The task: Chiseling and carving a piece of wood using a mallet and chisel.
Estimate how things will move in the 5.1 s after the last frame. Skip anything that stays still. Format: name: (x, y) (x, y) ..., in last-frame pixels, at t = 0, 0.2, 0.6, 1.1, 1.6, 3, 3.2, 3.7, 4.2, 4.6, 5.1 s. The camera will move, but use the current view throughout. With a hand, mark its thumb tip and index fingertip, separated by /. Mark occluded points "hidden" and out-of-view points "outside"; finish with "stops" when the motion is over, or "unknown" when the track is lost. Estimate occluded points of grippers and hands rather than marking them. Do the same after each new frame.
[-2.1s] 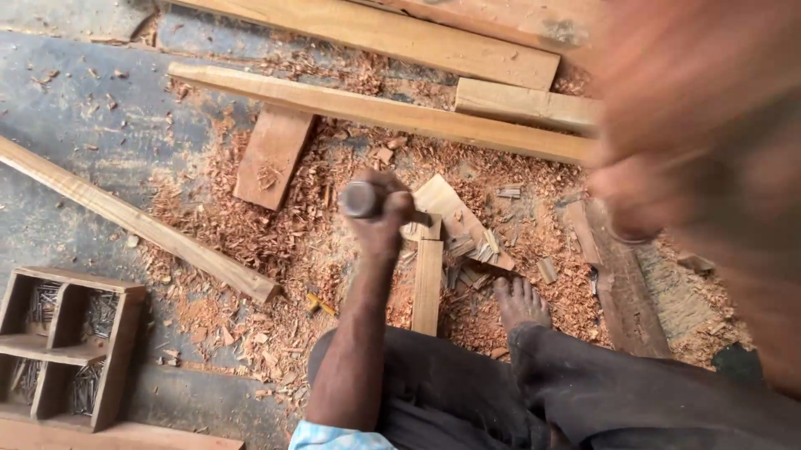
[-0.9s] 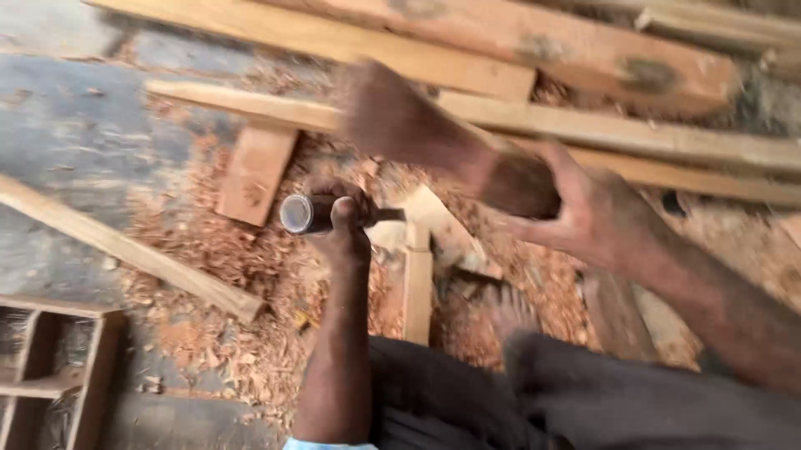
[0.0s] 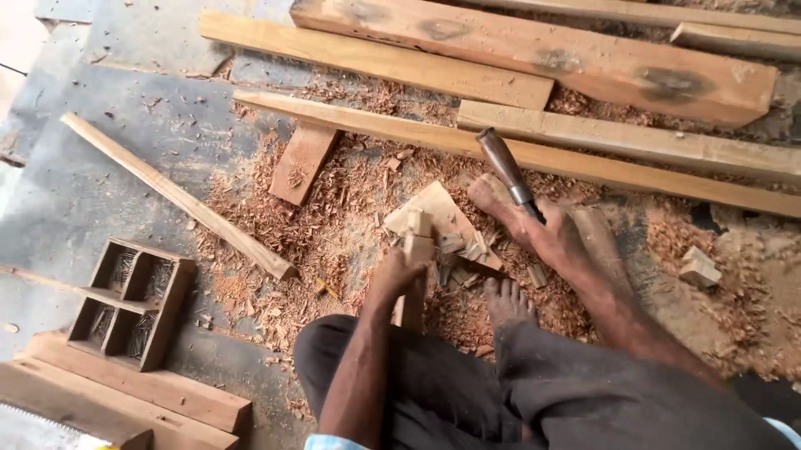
wooden club mallet: (503, 210) (497, 208) (498, 214) (504, 213) (519, 150) (408, 171) (408, 106) (413, 216) (420, 208) (418, 205) (385, 138)
dark-handled chisel: (511, 175) (510, 186) (489, 189) (363, 195) (387, 193) (362, 210) (359, 217) hidden hidden hidden hidden
left hand: (425, 262)/(407, 261) (418, 257)/(391, 246) (429, 257)/(380, 235) (385, 176)/(375, 174) (415, 187)/(403, 189) (382, 195)/(374, 192) (378, 205)/(372, 204) (414, 222)/(405, 217) (417, 242)/(408, 235) (417, 278)/(408, 269) (414, 283)/(405, 274)
right hand: (520, 212)/(523, 214) (521, 216)/(524, 220) (509, 230)/(507, 227) (495, 245)/(510, 194) (507, 178)/(517, 154) (433, 233)/(424, 149) (435, 191)/(450, 89) (434, 251)/(417, 182) (438, 244)/(424, 176) (441, 248)/(427, 174) (450, 226)/(453, 87)

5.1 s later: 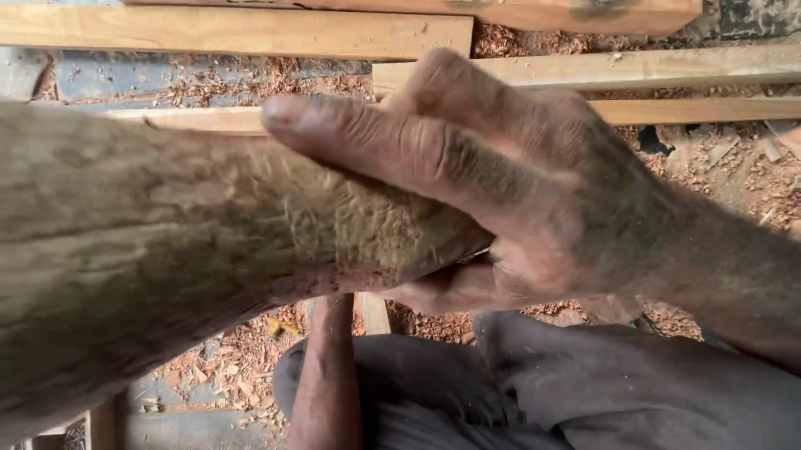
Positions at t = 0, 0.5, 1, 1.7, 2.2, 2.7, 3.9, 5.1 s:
wooden club mallet: (250, 231) (238, 205) (266, 268) (328, 265) (349, 243) (453, 204) (456, 212) (300, 134)
dark-handled chisel: hidden hidden hidden hidden hidden (323, 256) (322, 236) (307, 239)
left hand: (369, 290)/(358, 282) (367, 292)/(355, 283) (342, 234)/(328, 227) (332, 240)/(324, 235) (297, 233)/(303, 237) (286, 257)/(311, 250) (319, 232)/(323, 210) (332, 217)/(325, 211)
right hand: (386, 301)/(329, 141) (406, 290)/(345, 103) (374, 293)/(322, 211) (391, 288)/(338, 194) (408, 278)/(364, 205) (457, 263)/(450, 199) (395, 249)/(384, 230) (354, 255)/(289, 197)

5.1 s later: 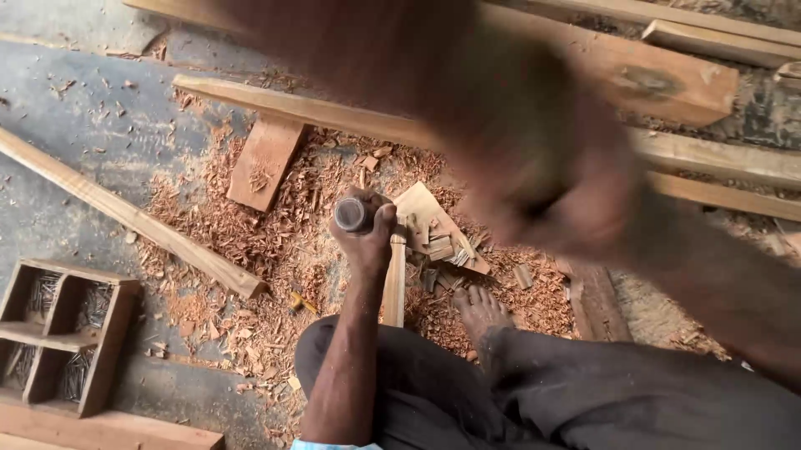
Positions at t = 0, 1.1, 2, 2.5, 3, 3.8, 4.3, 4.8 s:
wooden club mallet: (463, 87) (383, 224) (547, 98) (403, 171) (426, 139) (409, 210) (398, 204) (425, 183)
dark-handled chisel: (359, 216) hidden (368, 220) (367, 207) (365, 195) hidden hidden hidden
left hand: (388, 202)/(380, 196) (348, 221)/(376, 201) (394, 198)/(387, 199) (392, 201)/(393, 196) (392, 179)/(379, 178) (398, 231)/(408, 210) (358, 196)/(347, 190) (371, 180)/(397, 177)
right hand: (452, 206)/(454, 125) (422, 276)/(399, 190) (490, 177)/(572, 48) (440, 235)/(452, 148) (461, 218)/(482, 123) (441, 256)/(431, 171) (434, 262)/(425, 181) (472, 252)/(480, 146)

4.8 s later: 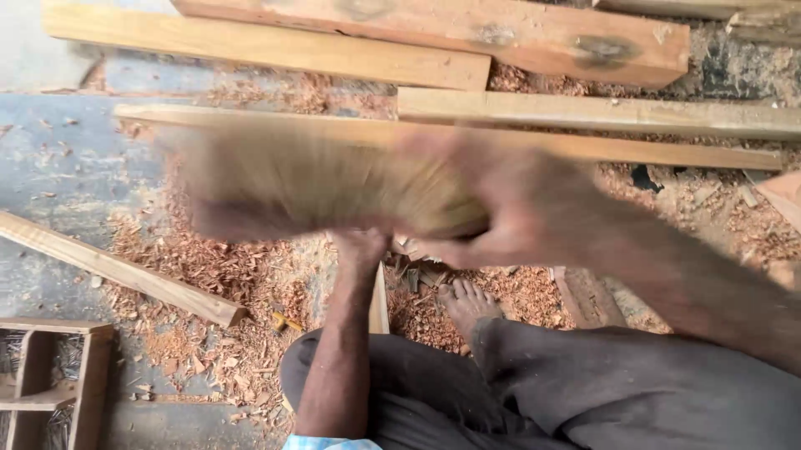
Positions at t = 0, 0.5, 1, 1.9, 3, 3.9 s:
wooden club mallet: (363, 188) (375, 209) (384, 223) (435, 193) (443, 194) (442, 203)
dark-handled chisel: hidden hidden hidden (438, 172) (437, 186) (283, 202)
pale wooden stick with notched end: (379, 297) (379, 297) (379, 297) (349, 294) (312, 289) (343, 277)
left hand: (330, 182)/(356, 175) (374, 203)/(369, 192) (381, 226)/(377, 208) (347, 281)/(340, 296) (320, 239)/(296, 250) (294, 173)/(293, 180)
right hand: (425, 251)/(411, 143) (428, 258)/(404, 178) (436, 264)/(417, 190) (461, 212)/(456, 211) (469, 223)/(461, 213) (438, 233)/(450, 185)

